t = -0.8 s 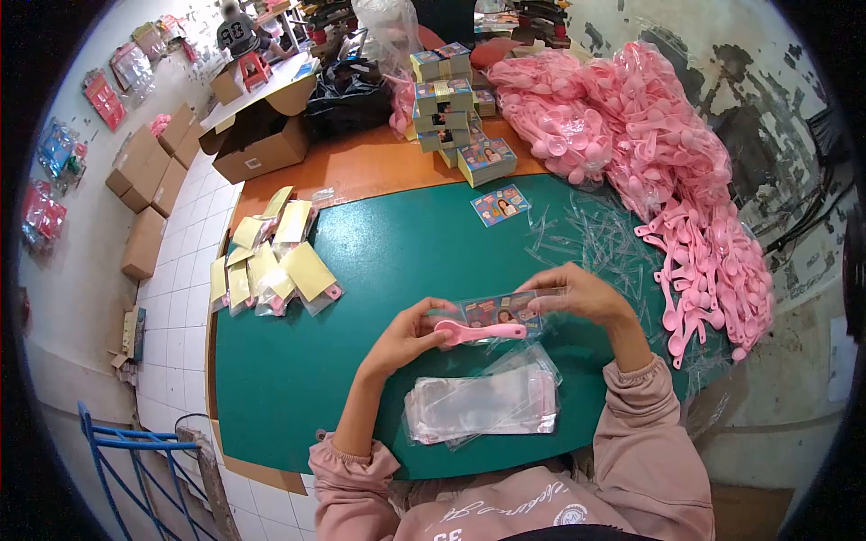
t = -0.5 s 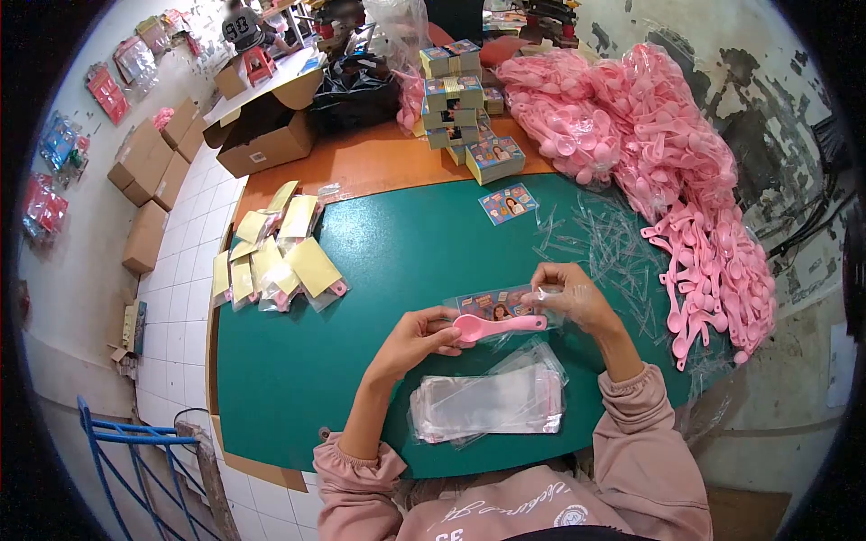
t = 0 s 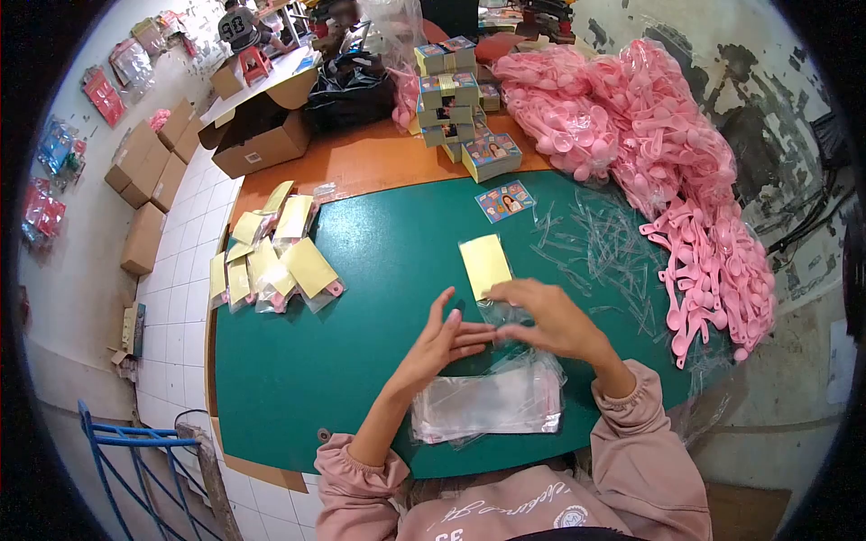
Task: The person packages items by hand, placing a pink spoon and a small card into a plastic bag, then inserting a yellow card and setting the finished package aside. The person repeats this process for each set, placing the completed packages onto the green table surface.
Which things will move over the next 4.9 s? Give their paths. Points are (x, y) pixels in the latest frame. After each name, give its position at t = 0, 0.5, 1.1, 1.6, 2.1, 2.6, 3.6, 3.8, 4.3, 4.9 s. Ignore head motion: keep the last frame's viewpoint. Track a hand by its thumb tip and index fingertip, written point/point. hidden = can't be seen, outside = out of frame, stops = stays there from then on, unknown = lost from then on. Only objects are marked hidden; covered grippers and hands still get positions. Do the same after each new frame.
clear packet with pink spoon and yellow-backed card: (489, 275) (490, 273) (483, 275) (483, 277) (484, 285) (481, 282) (487, 292) (494, 296) (486, 298) (479, 296)
left hand: (458, 311)/(455, 291) (477, 330)/(475, 305) (475, 326)/(478, 310) (474, 328)/(478, 311) (469, 329)/(465, 315) (471, 332)/(479, 324) (464, 326)/(475, 319) (458, 328)/(464, 317) (478, 339)/(473, 335) (472, 327)/(460, 327)
right hand: (507, 324)/(499, 294) (510, 350)/(504, 335) (494, 356)/(491, 345) (494, 351)/(492, 337) (547, 337)/(552, 326) (523, 352)/(518, 326) (503, 336)/(509, 309) (516, 325)/(515, 314) (513, 331)/(514, 322) (505, 319)/(513, 316)

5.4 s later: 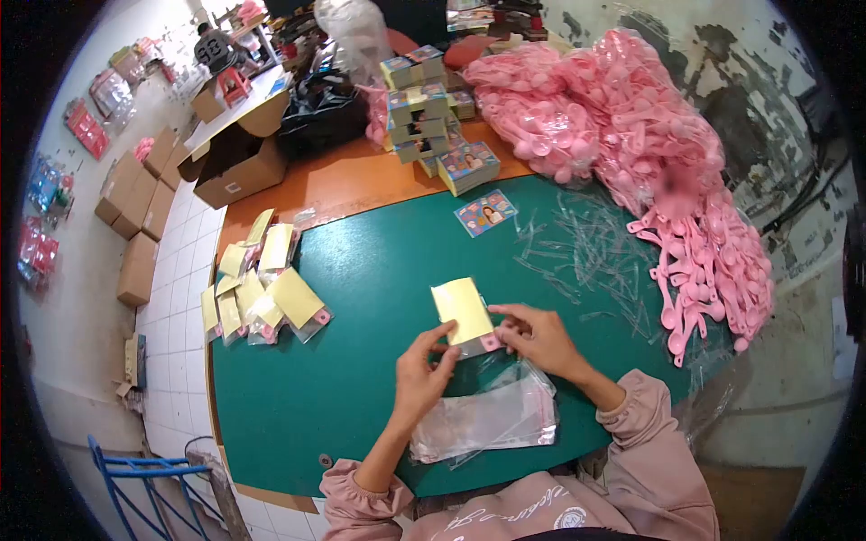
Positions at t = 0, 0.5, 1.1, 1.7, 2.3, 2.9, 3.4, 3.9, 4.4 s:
clear packet with pink spoon and yellow-backed card: (464, 316) (313, 274) stops
pink plastic spoon: (666, 299) (662, 304) (604, 357) (543, 355) (525, 368) (350, 412) (408, 323) (430, 330) (442, 339)
clear plastic bag: (484, 417) (501, 403) (493, 406) (485, 388) (484, 387) (333, 400) (411, 309) (435, 313) (458, 320)
colorful printed card: (484, 212) (484, 212) (484, 212) (484, 212) (484, 212) (484, 212) (482, 213) (469, 225) (483, 283)
left hand: (454, 349)/(450, 323) (482, 383)/(477, 367) (494, 388)/(491, 379) (496, 374)/(496, 350) (499, 373)/(514, 375) (320, 375)/(353, 360) (401, 277)/(426, 289) (430, 276)/(449, 282) (454, 286)/(469, 290)
right hand: (505, 329)/(501, 307) (664, 268)/(674, 262) (628, 320)/(628, 307) (585, 330)/(585, 312) (560, 331)/(559, 335) (576, 214)/(582, 206) (486, 218)/(495, 197) (479, 228)/(478, 208) (500, 274)/(485, 258)

